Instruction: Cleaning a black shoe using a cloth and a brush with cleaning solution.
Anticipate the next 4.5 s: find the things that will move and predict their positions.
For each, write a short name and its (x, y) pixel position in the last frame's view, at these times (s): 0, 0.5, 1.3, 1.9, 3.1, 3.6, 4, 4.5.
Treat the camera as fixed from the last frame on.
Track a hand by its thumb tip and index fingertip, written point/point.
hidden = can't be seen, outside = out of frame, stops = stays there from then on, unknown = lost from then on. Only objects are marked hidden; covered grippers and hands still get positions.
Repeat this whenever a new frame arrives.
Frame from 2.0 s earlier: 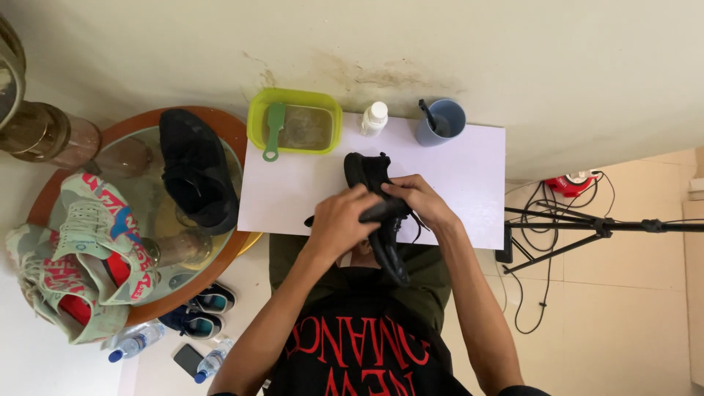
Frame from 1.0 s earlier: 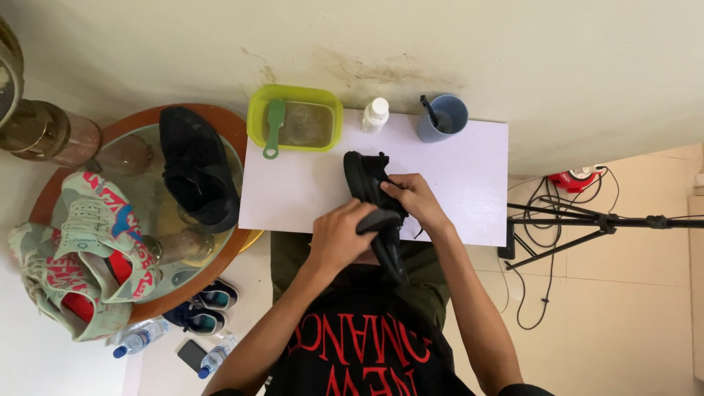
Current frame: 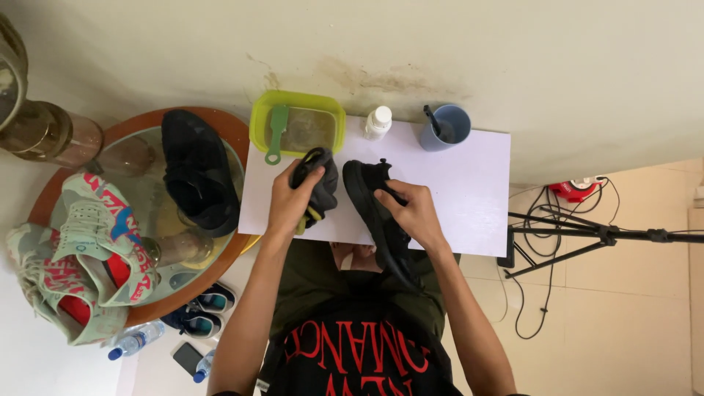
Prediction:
black lace-up sneaker: (378, 218) (375, 205) (369, 190) (363, 219) (377, 196) (375, 189) (374, 188) (400, 202)
dark grey cloth with yellow trim: (318, 185) (331, 186) (340, 180) (335, 188) (353, 188) (364, 225) (345, 192) (338, 188)
left hand: (325, 169)/(322, 167) (338, 175)/(334, 160) (340, 180)/(356, 161) (350, 182)/(358, 174) (358, 192)/(356, 189) (375, 222)/(379, 209) (350, 182)/(358, 169) (339, 175)/(342, 165)
right hand: (381, 193)/(379, 203) (382, 189)/(387, 198) (358, 207)/(365, 214) (354, 243)/(360, 250) (381, 173)/(378, 171) (389, 161)/(383, 166) (383, 173)/(379, 188) (364, 207)/(368, 217)

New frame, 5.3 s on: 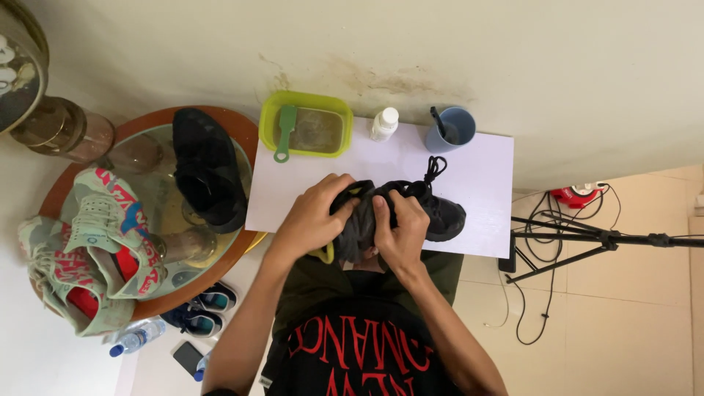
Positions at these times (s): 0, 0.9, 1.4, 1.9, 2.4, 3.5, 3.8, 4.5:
black lace-up sneaker: (412, 207) (418, 227) (417, 219) (424, 220) (418, 220) (384, 211) (374, 206) (379, 212)
dark grey cloth with yellow trim: (352, 223) (380, 240) (363, 224) (343, 215) (336, 214) (325, 207) (382, 241) (347, 217)
left hand: (353, 203)/(359, 192) (389, 220)/(406, 217) (361, 210)/(375, 206) (342, 199)/(352, 190) (336, 202)/(344, 191) (333, 204)/(335, 183) (389, 240)/(394, 226) (355, 223)/(356, 203)
right hand: (378, 193)/(381, 216) (451, 201)/(444, 216) (467, 191)/(457, 198) (501, 195)/(481, 215) (469, 198)/(464, 217) (391, 230)/(388, 203) (387, 230)/(385, 213) (380, 227)/(380, 210)

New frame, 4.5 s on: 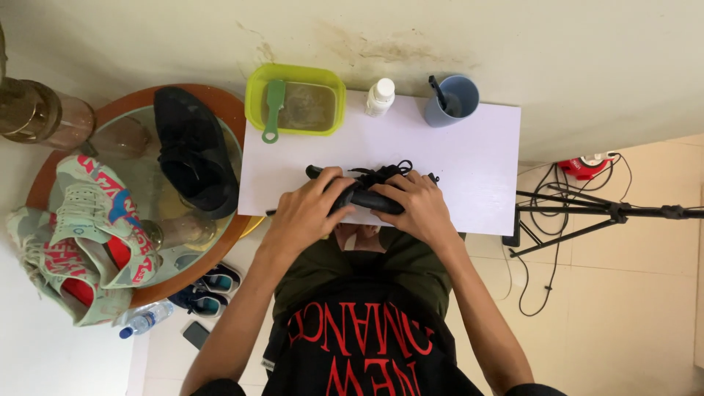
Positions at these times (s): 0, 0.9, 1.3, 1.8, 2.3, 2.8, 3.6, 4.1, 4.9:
dark grey cloth with yellow trim: (340, 200) (325, 197) (370, 211) (318, 195) (360, 224) (312, 197) (310, 196) (335, 220) (327, 211)
left hand: (349, 206)/(349, 185) (330, 187)/(333, 174) (372, 218)/(375, 203) (325, 176)/(323, 169) (373, 212)/(371, 205) (315, 173)/(314, 170) (315, 172)/(311, 168) (349, 205)/(343, 200) (342, 201)/(334, 195)

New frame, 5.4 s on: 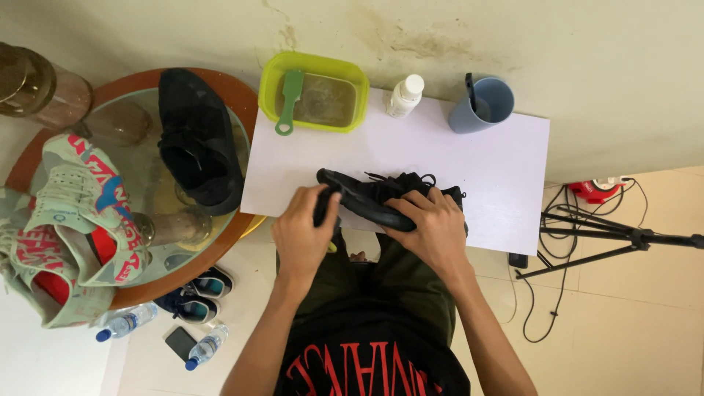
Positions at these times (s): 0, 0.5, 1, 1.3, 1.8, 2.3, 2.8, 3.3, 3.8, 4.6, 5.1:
black lace-up sneaker: (385, 201) (385, 202) (386, 200) (385, 201) (386, 203) (386, 202) (387, 203) (386, 202) (388, 202) (386, 210) (398, 211)
dark grey cloth with yellow trim: (327, 209) (337, 216) (341, 221) (309, 194) (322, 202) (321, 202) (321, 200) (316, 209) (324, 204) (307, 206) (325, 219)
left hand: (340, 192)/(330, 190) (347, 199)/(337, 195) (356, 209)/(349, 204) (320, 181)/(311, 165) (343, 208)/(330, 180) (340, 211)/(328, 187) (337, 206)/(331, 186) (330, 203)/(324, 188) (335, 186)/(334, 177) (312, 176)/(319, 174) (338, 181)/(354, 182)
right hand: (386, 224)/(390, 206) (384, 224)/(389, 206) (385, 225)/(391, 205) (381, 225)/(389, 205) (385, 229)/(388, 207) (384, 228)/(388, 207) (385, 229)/(390, 207) (382, 227)/(388, 206) (384, 224)/(391, 206) (384, 232)/(385, 213) (402, 223)/(399, 214)

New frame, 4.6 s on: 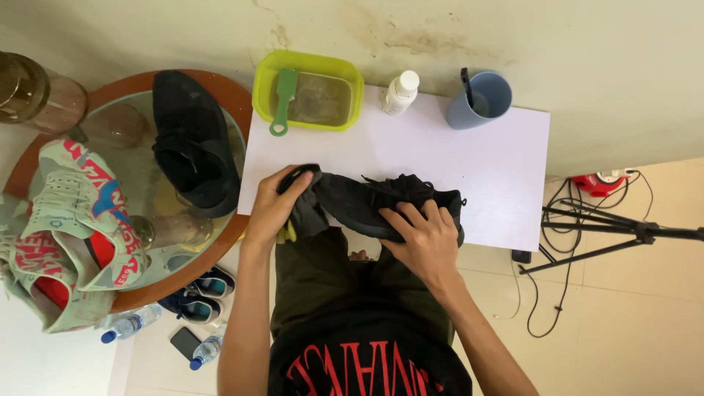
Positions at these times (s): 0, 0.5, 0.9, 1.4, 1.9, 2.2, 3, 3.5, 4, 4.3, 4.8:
black lace-up sneaker: (385, 207) (397, 208) (410, 199) (418, 202) (428, 195) (421, 188) (420, 159) (433, 164) (427, 177) (440, 150) (429, 158)
dark grey cloth with yellow trim: (305, 205) (322, 219) (347, 235) (368, 234) (362, 224) (377, 215) (391, 202) (371, 210) (430, 150) (423, 169) (378, 198)
left hand: (309, 175)/(316, 173) (334, 180)/(350, 180) (357, 201)/(375, 200) (391, 216)/(404, 185) (380, 195)/(381, 172) (402, 193)/(392, 172) (408, 178)/(405, 169) (385, 197)/(377, 186) (455, 118)/(442, 102) (425, 139)/(423, 131) (381, 187)/(380, 180)
right hand: (383, 229)/(384, 211) (401, 221)/(398, 211) (377, 222)/(409, 193) (408, 225)/(407, 202) (473, 194)/(456, 200) (439, 186)/(428, 194) (433, 166)/(422, 165) (469, 156)/(453, 143) (452, 171)/(439, 128) (473, 166)/(462, 121) (479, 160)/(455, 120)

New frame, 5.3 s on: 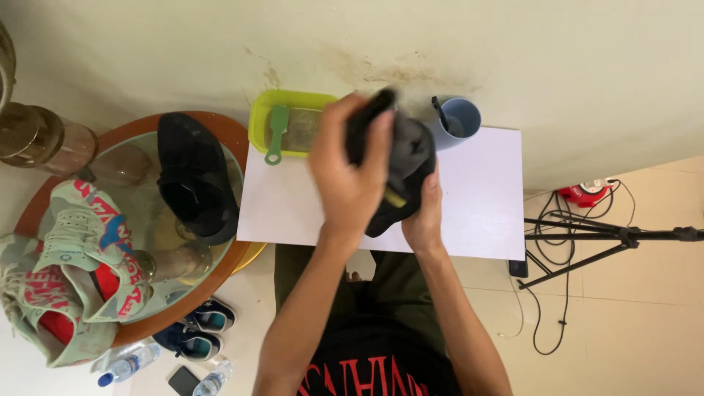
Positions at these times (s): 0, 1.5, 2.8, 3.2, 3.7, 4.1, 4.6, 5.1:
black lace-up sneaker: (409, 187) (416, 173) (414, 175) (405, 169) (413, 168) (417, 166) (416, 168) (413, 171)
dark grey cloth with yellow trim: (391, 145) (379, 224) (375, 218) (340, 222) (354, 216) (355, 227) (364, 227) (357, 239)
left hand: (392, 112)/(372, 98) (391, 221)/(389, 207) (385, 217)/(388, 201) (348, 225)/(351, 210) (367, 212)/(368, 198) (362, 223)/(371, 210) (372, 217)/(383, 203) (363, 236)/(374, 217)
right hand: (435, 177)/(418, 139) (413, 182)/(428, 157) (402, 223)/(439, 157) (390, 199)/(417, 158) (383, 204)/(403, 173) (417, 194)/(419, 168) (413, 198)/(414, 175) (414, 202)/(413, 180)

